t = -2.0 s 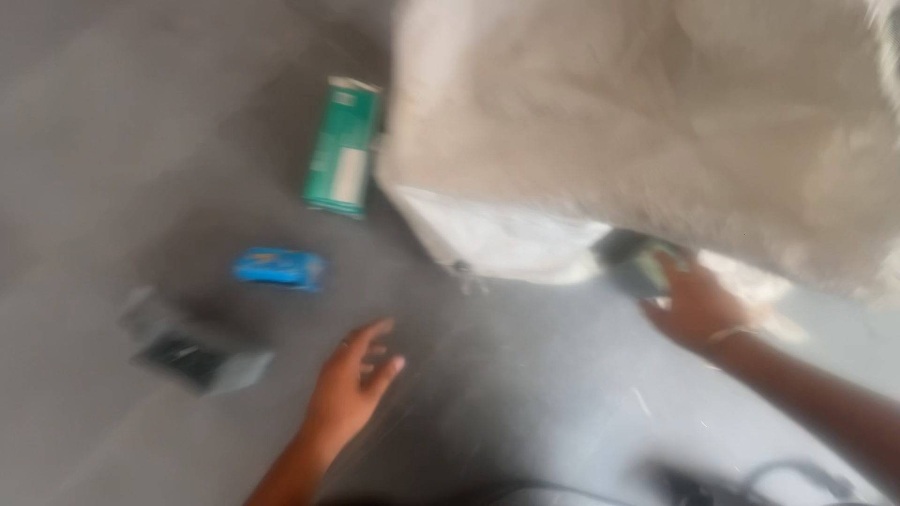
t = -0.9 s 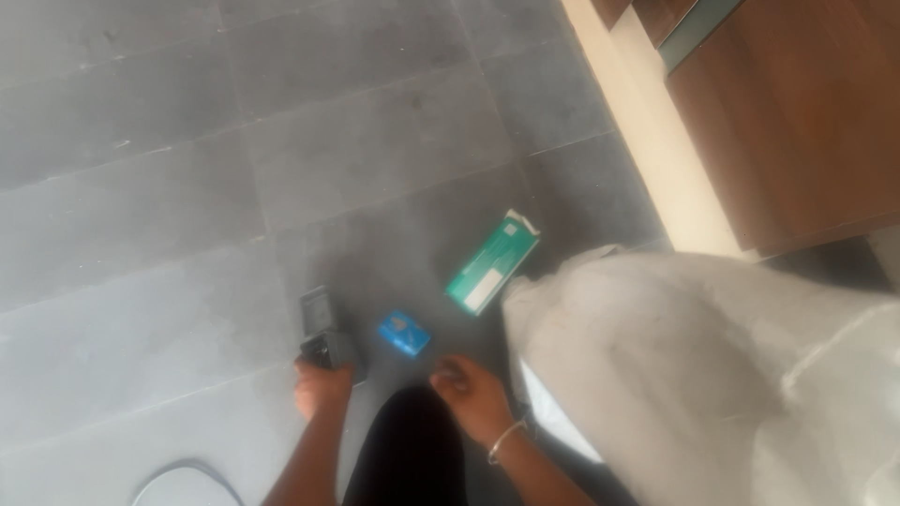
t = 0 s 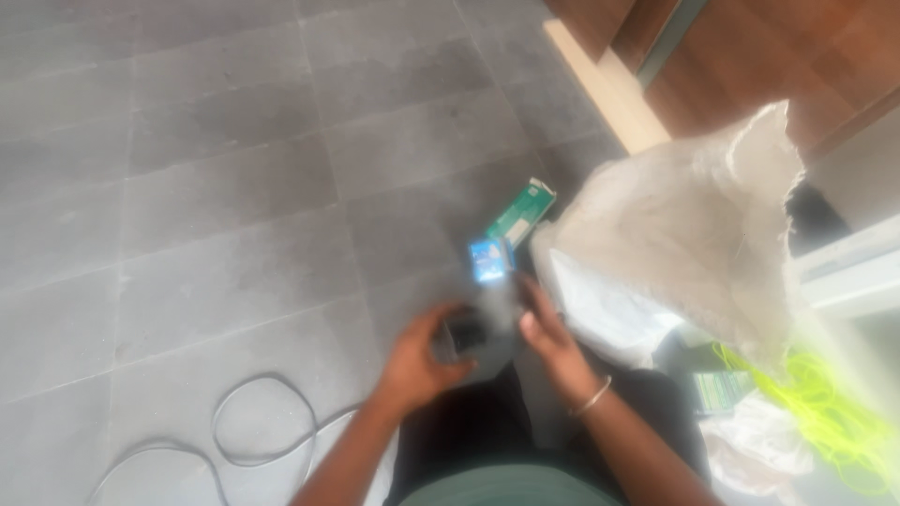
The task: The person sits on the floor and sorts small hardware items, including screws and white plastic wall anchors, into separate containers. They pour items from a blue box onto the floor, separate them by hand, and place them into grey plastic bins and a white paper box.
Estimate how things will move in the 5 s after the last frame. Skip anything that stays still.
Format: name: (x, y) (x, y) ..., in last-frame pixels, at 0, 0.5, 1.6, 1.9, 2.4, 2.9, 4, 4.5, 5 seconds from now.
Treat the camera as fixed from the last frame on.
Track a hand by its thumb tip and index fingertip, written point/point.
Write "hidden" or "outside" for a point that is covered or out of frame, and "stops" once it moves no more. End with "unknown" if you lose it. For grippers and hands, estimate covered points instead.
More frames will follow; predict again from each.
grey plastic box with blue Implex label: (478, 335) (471, 339) (818, 300) (833, 272) (767, 244) (655, 252) stops
small blue cardboard box: (489, 261) (489, 261) (489, 261) (489, 261) (489, 261) (489, 261) (489, 261) (487, 323) (512, 369)
white woven sack: (668, 246) (668, 246) (666, 247) (658, 256) (731, 239) (733, 227) (749, 197) stops
crumpled white bag: (757, 443) (757, 443) (757, 443) (757, 443) (757, 443) (757, 443) (757, 443) (757, 443) (832, 501)
left hand: (474, 363)/(458, 300) (482, 364)/(452, 301) (689, 241)/(692, 206) (710, 253)/(677, 252) (601, 200)/(621, 189) (634, 164)/(626, 148) (535, 158)/(533, 165) (499, 317)/(475, 306) (532, 361)/(510, 361)
right hand: (521, 315)/(517, 280) (462, 365)/(474, 314) (803, 329)/(874, 291) (817, 297)/(883, 267) (770, 281)/(805, 224) (691, 309)/(686, 281) outside/(866, 347) (761, 410)/(761, 405) outside

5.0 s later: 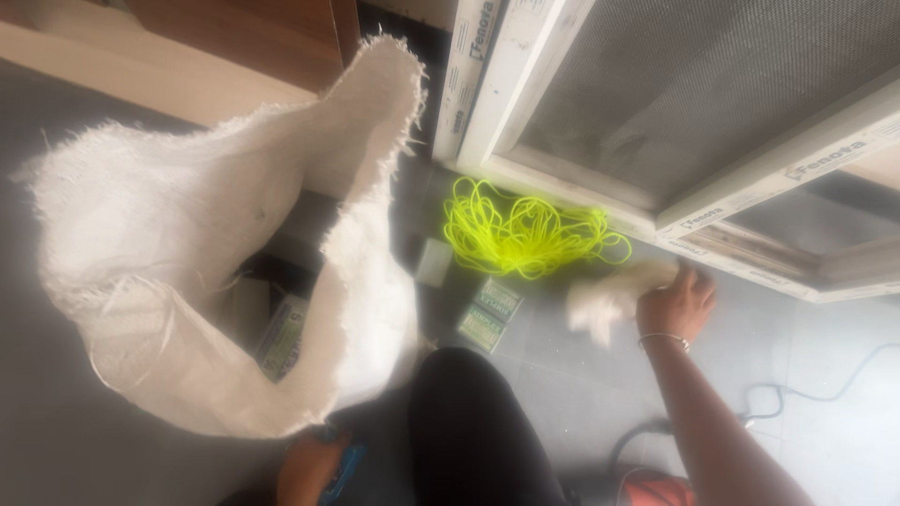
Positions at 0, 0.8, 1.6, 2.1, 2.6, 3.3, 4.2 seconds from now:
small blue cardboard box: (342, 468) (370, 446) outside outside hidden hidden hidden
grey plastic box with green label: (488, 315) (507, 320) (507, 430) hidden hidden hidden hidden
crumpled white bag: (619, 298) (662, 275) (662, 275) (662, 275) hidden hidden hidden
left hand: (356, 422)/(343, 432) (391, 459)/(338, 426) outside outside unknown
right hand: (645, 275)/(651, 258) (486, 330)/(518, 276) (478, 437)/(515, 372) outside/(507, 505) unknown

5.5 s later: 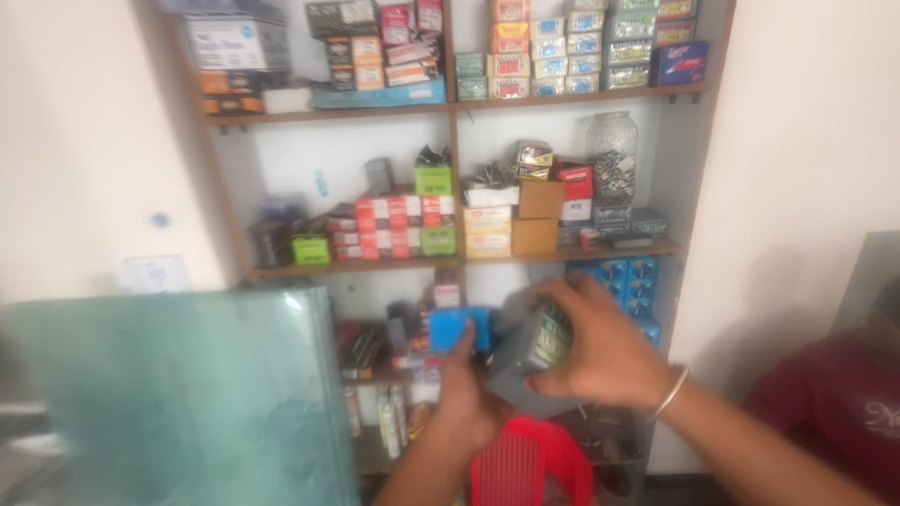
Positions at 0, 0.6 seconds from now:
small blue cardboard box: (460, 330) (519, 324)
grey plastic box with green label: (534, 354) (562, 319)
left hand: (467, 326)/(516, 336) (523, 320)/(560, 338)
right hand: (536, 388)/(528, 300) (554, 343)/(559, 297)

